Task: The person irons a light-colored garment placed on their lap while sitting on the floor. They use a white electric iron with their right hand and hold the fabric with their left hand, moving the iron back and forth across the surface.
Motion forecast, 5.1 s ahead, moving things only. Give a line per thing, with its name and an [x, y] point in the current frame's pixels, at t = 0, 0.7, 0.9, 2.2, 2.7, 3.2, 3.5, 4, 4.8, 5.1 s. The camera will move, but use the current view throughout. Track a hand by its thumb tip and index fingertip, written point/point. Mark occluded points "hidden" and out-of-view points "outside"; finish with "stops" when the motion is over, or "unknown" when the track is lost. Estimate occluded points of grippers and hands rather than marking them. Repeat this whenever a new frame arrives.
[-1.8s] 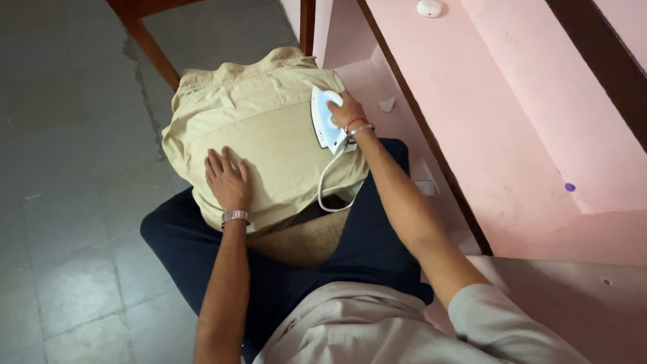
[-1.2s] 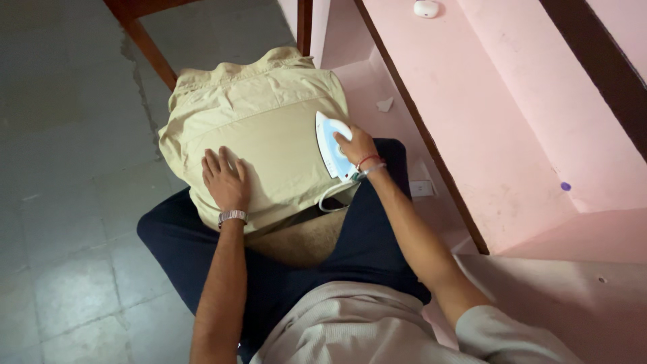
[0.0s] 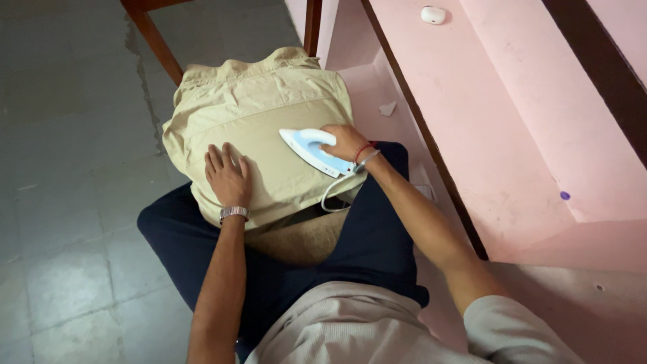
white and blue electric iron: [316, 151] [277, 113] [253, 126] [328, 123] [295, 160] [288, 153] [285, 129] [284, 159] [252, 136] [256, 164]
left hand: [243, 157]/[224, 141] [243, 159]/[224, 144] [243, 158]/[224, 144] [241, 158]/[224, 143] [266, 152]/[263, 144] [304, 155]/[272, 141] [294, 126]/[271, 111] [293, 164]/[270, 145] [251, 129]/[233, 114] [257, 163]/[237, 145]
right hand: [320, 147]/[320, 136] [268, 99]/[281, 98] [241, 110]/[258, 110] [328, 107]/[338, 117] [294, 151]/[305, 151] [319, 139]/[323, 133] [310, 142]/[322, 126] stops

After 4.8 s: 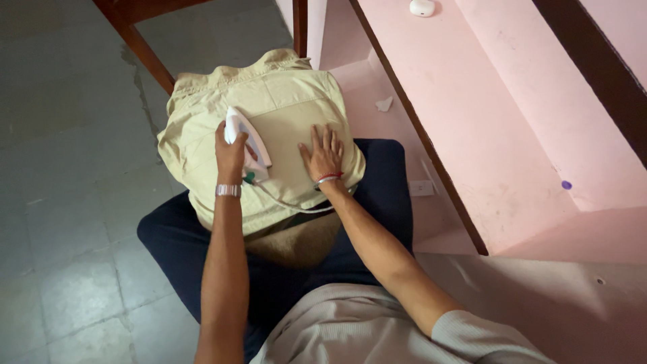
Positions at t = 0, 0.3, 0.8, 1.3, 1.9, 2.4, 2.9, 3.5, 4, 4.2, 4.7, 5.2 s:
white and blue electric iron: [246, 142] [250, 169] [228, 149] [236, 190] [204, 168] [211, 187] [247, 161] [269, 137] [231, 151] [219, 151] [261, 175] [280, 141]
left hand: [244, 135]/[225, 121] [250, 168]/[230, 152] [226, 141]/[208, 127] [235, 191]/[214, 174] [190, 157]/[186, 148] [200, 180]/[193, 169] [245, 158]/[227, 140] [269, 128]/[249, 114] [224, 142]/[214, 131] [210, 139]/[203, 131] [265, 175]/[242, 157] [285, 134]/[263, 121]

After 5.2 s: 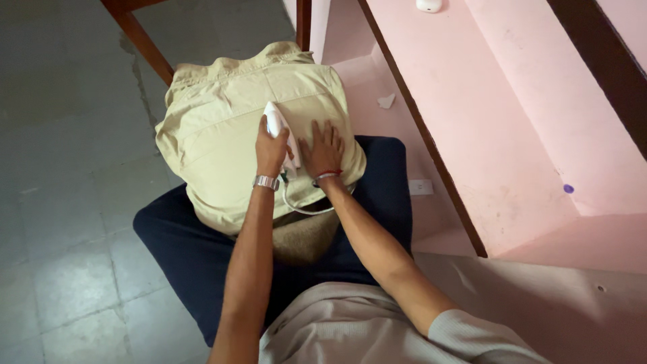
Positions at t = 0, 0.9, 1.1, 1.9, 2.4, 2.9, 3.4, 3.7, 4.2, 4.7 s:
white and blue electric iron: [281, 136] [201, 167] [215, 176] [237, 150] [260, 152] [256, 151] [245, 153] [217, 144] [209, 182] [261, 175]
left hand: [286, 130]/[264, 115] [185, 152]/[182, 146] [206, 166]/[199, 156] [232, 142]/[216, 127] [261, 147]/[243, 130] [258, 148]/[237, 133] [243, 146]/[223, 132] [206, 127]/[198, 119] [201, 177]/[189, 164] [265, 177]/[244, 156]

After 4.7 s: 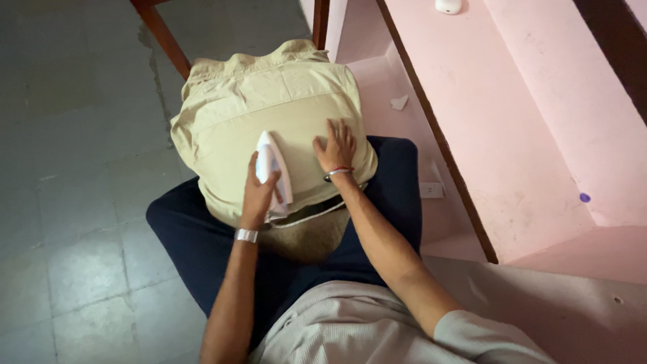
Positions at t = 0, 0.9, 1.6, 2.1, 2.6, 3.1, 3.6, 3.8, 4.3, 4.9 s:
white and blue electric iron: [273, 171] [286, 156] [326, 145] [348, 145] [282, 174] [329, 139] [344, 125] [329, 146] [314, 149] [340, 128]
left hand: [277, 172]/[257, 151] [243, 160]/[238, 152] [246, 153]/[221, 145] [243, 150]/[211, 144] stops
right hand: [315, 140]/[328, 120] [280, 160]/[292, 132] [325, 137]/[334, 121] [348, 136]/[351, 123] [277, 177]/[281, 154] [326, 124]/[330, 122] [342, 106]/[344, 109] [325, 135]/[329, 128] [309, 138]/[316, 125] [340, 115]/[343, 112]

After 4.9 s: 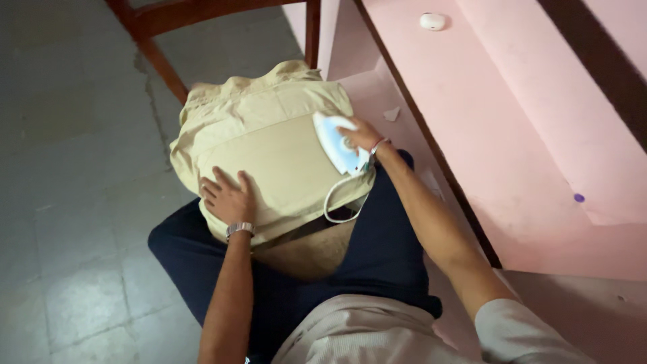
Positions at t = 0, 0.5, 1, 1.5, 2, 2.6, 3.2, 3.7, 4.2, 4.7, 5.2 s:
white and blue electric iron: [339, 144] [327, 153] [319, 146] [298, 146] [273, 174] [263, 145] [252, 164] [254, 190] [308, 137] [303, 189] [304, 147]
left hand: [242, 173]/[212, 167] [244, 172]/[215, 166] [244, 173]/[216, 167] [241, 173]/[216, 167] [213, 178]/[212, 176] [216, 176]/[213, 174] [208, 179]/[204, 175] [205, 176]/[205, 174] [220, 174]/[214, 174] [223, 168]/[212, 171] [227, 172]/[213, 173]
right hand: [338, 131]/[341, 128] [323, 143]/[325, 133] [314, 139]/[313, 125] [290, 139]/[292, 124] [266, 175]/[262, 156] [254, 136]/[258, 123] [241, 160]/[244, 143] [248, 191]/[250, 171] [305, 126]/[309, 122] [305, 193]/[301, 169] [305, 138]/[305, 130]

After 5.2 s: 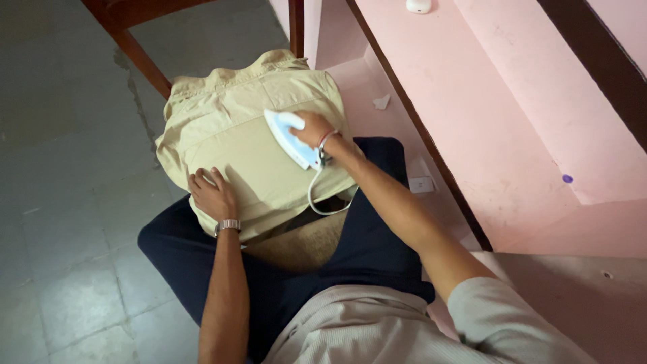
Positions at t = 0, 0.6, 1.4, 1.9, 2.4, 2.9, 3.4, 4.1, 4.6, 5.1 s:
white and blue electric iron: [291, 139] [293, 183] [313, 117] [314, 171] [328, 130] [316, 174] [300, 127] [254, 187] [228, 170] [261, 169]
left hand: [213, 168]/[198, 169] [217, 165]/[197, 166] [219, 169]/[198, 169] [219, 167]/[196, 167] [220, 168]/[197, 167] [220, 166]/[197, 165] [221, 170]/[198, 169] [209, 166]/[199, 167] [194, 169]/[199, 173] [233, 168]/[242, 172]
right hand: [291, 130]/[291, 121] [293, 188]/[290, 164] [307, 98]/[313, 105] [311, 173]/[307, 151] [323, 119]/[329, 117] [311, 176]/[313, 154] [292, 115]/[299, 113] [251, 191]/[250, 169] [219, 166]/[225, 150] [257, 167]/[259, 151]

